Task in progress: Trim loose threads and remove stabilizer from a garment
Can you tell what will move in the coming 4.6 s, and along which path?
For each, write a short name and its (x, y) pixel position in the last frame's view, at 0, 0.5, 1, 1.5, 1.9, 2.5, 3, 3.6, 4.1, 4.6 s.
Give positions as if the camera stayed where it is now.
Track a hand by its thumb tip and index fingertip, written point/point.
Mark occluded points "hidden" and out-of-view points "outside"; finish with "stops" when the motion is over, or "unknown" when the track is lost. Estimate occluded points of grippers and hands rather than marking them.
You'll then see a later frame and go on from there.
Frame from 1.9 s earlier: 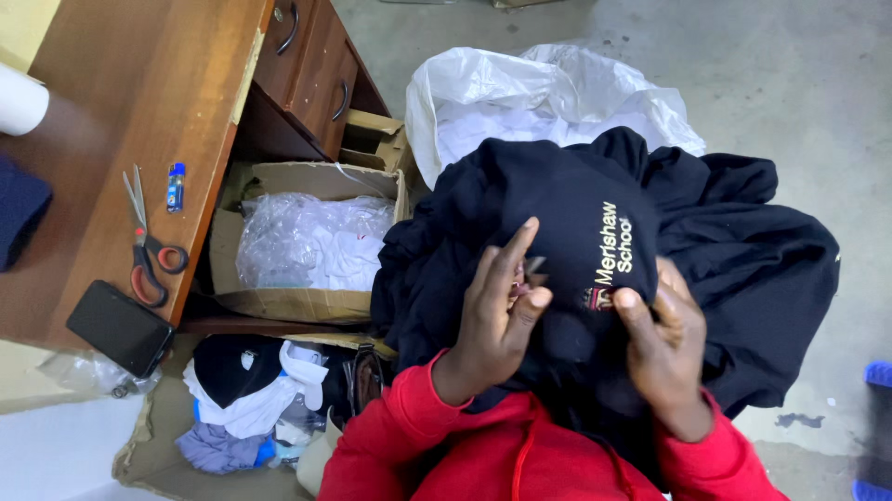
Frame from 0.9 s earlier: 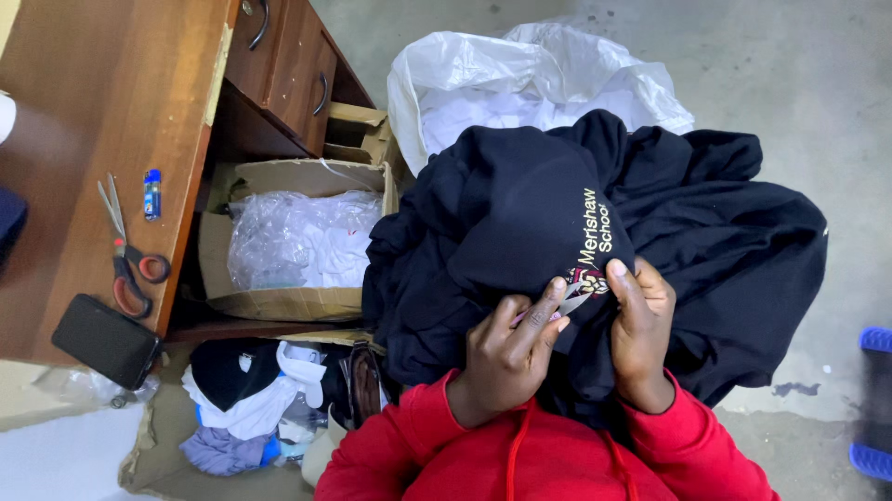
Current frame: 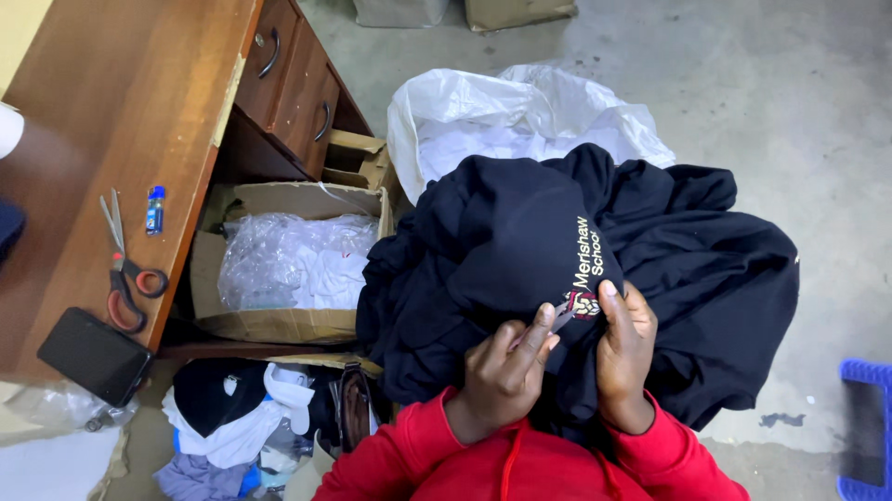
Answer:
left hand: (552, 338)/(548, 312) (551, 336)/(547, 310) (550, 337)/(547, 311) (549, 339)/(547, 313) (550, 337)/(547, 312) (560, 350)/(560, 316) (559, 352)/(565, 318) (559, 355)/(566, 316) (558, 352)/(571, 320) (545, 345)/(570, 322)
right hand: (606, 287)/(589, 292) (605, 286)/(589, 302) (582, 298)/(580, 277) (574, 307)/(582, 298) (575, 309)/(589, 309) (607, 296)/(600, 328) (609, 292)/(610, 331) (606, 292)/(609, 332) (605, 293)/(589, 313) (601, 295)/(582, 311)

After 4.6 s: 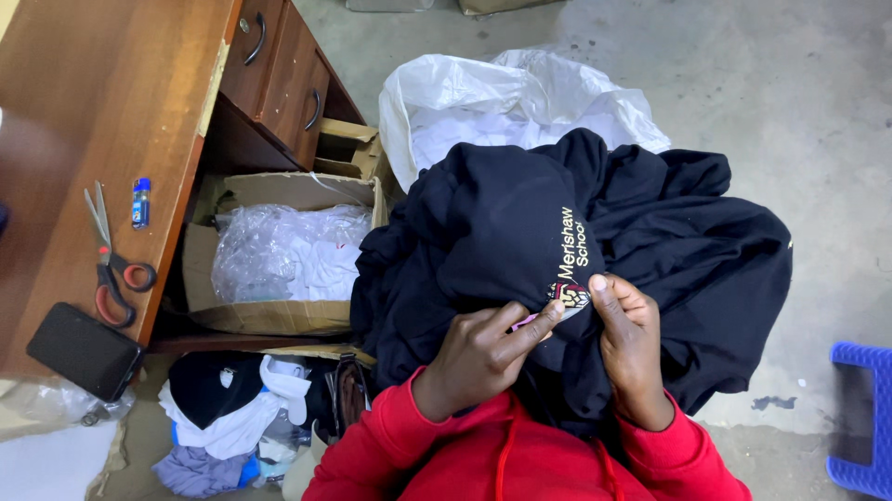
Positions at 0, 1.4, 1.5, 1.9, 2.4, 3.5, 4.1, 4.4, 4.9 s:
left hand: (538, 331)/(563, 307) (541, 335)/(562, 304) (545, 335)/(566, 302) (543, 336)/(564, 304) (545, 335)/(564, 303) (544, 336)/(557, 300) (543, 338)/(557, 302) (541, 337)/(557, 303) (524, 326)/(540, 289)
right hand: (594, 279)/(575, 297) (597, 281)/(596, 319) (596, 281)/(594, 320) (596, 279)/(597, 320) (593, 279)/(590, 318) (598, 284)/(596, 321) (597, 285)/(588, 315) (597, 285)/(582, 314) (596, 286)/(590, 322)

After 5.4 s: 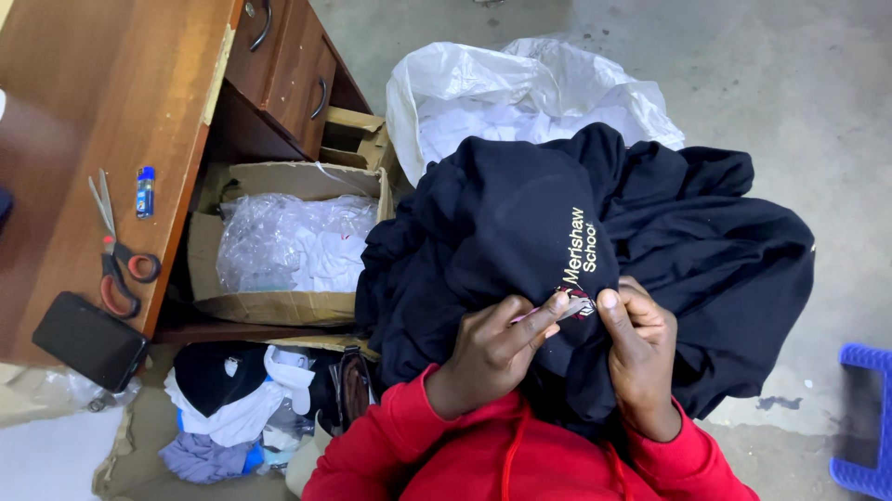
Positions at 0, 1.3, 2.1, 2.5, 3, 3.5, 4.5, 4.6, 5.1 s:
right hand: (604, 294)/(592, 318) (610, 292)/(595, 314) (616, 292)/(598, 306) (610, 293)/(595, 309) (616, 301)/(603, 318) (614, 302)/(602, 316) (615, 307)/(607, 317) (619, 310)/(614, 319) (610, 308)/(603, 318)

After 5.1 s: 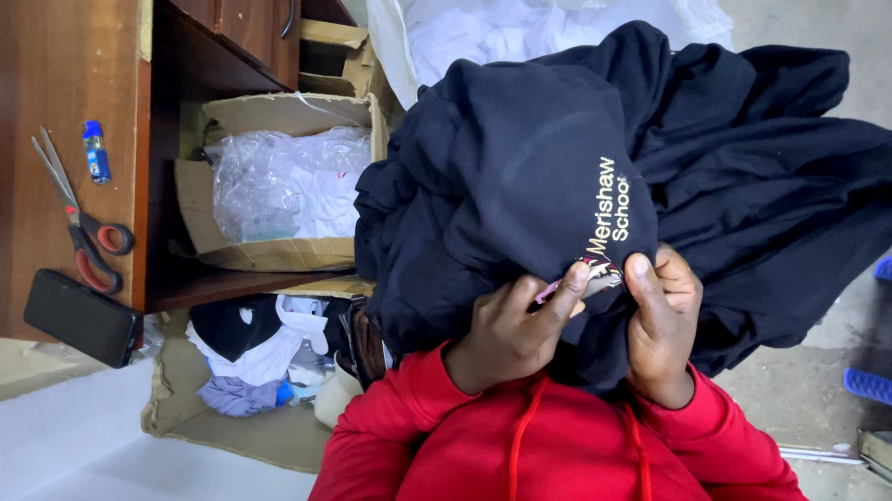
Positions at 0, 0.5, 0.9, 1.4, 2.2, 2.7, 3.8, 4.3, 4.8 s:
right hand: (638, 260)/(628, 271) (641, 268)/(634, 279) stops

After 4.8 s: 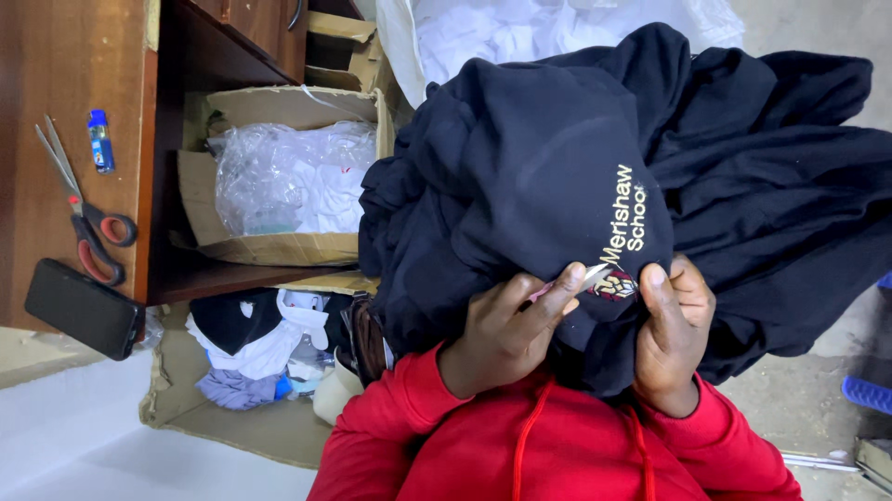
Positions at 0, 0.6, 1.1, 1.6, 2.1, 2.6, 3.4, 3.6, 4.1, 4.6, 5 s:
navy school sweatshirt: (588, 206) (584, 206) (582, 209) (583, 210) (582, 212) (582, 212) (578, 204) (571, 200) (577, 208) (584, 188) (578, 191)
pink thread snips: (576, 283) (582, 289) (585, 288) (579, 287) (581, 286) (581, 280) (529, 355) (516, 228) (575, 353) (567, 257) (515, 247)
left hand: (571, 302)/(586, 274) (584, 313)/(597, 275) (581, 311)/(597, 282) (576, 304)/(590, 279) (583, 306)/(593, 279) (576, 303)/(590, 273) (555, 375)/(601, 363) (518, 225)/(535, 231) (566, 333)/(614, 322) (602, 260)/(611, 234) (552, 229)/(569, 220)
right hand: (654, 270)/(643, 285) (655, 278)/(644, 288) (650, 275)/(635, 285) (652, 279)/(639, 286) (648, 280)/(634, 274) (646, 269)/(630, 269) (633, 270)/(632, 302) (605, 281)/(624, 315) (620, 238)/(591, 237) (637, 251)/(620, 287) (642, 236)/(609, 217)

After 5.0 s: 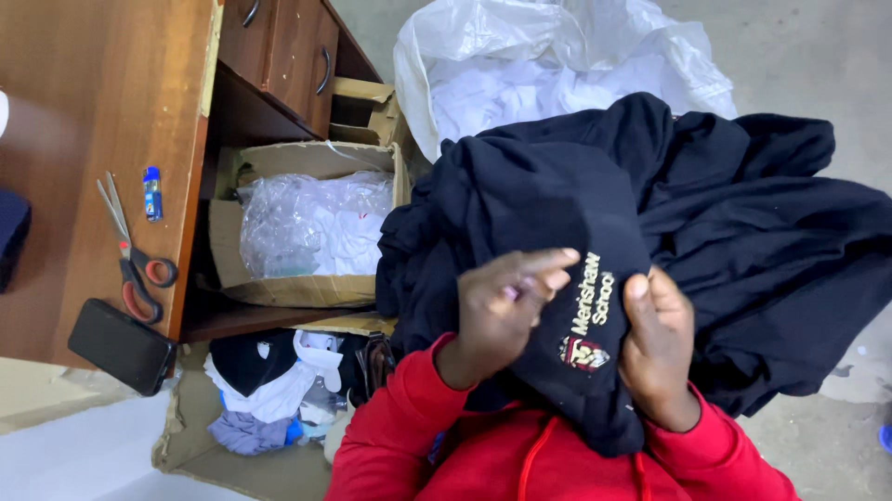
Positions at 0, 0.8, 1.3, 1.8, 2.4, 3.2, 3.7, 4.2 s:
navy school sweatshirt: (578, 239) (580, 240) (578, 243) (576, 246) (572, 242) (570, 267) (570, 209) (547, 330)
pink thread snips: (521, 289) (563, 291) (564, 295) (570, 291) (580, 356) (513, 245) (471, 176) (450, 116)
white stabilizer sheet: hidden hidden hidden hidden hidden (616, 323) (599, 271) (622, 223)
left hand: (554, 274)/(569, 266) (574, 301)/(585, 264) (588, 310)/(593, 265) (581, 304)/(590, 274) (582, 339)/(618, 326) (486, 364)/(524, 339) (459, 197)/(461, 156) (477, 114)/(494, 121)
right hand: (637, 280)/(608, 263) (646, 277)/(610, 283) (638, 283)/(614, 306) (636, 290)/(615, 304) (654, 266)/(669, 317) (727, 330)/(693, 243) (648, 163)/(631, 131) (653, 228)/(646, 208)

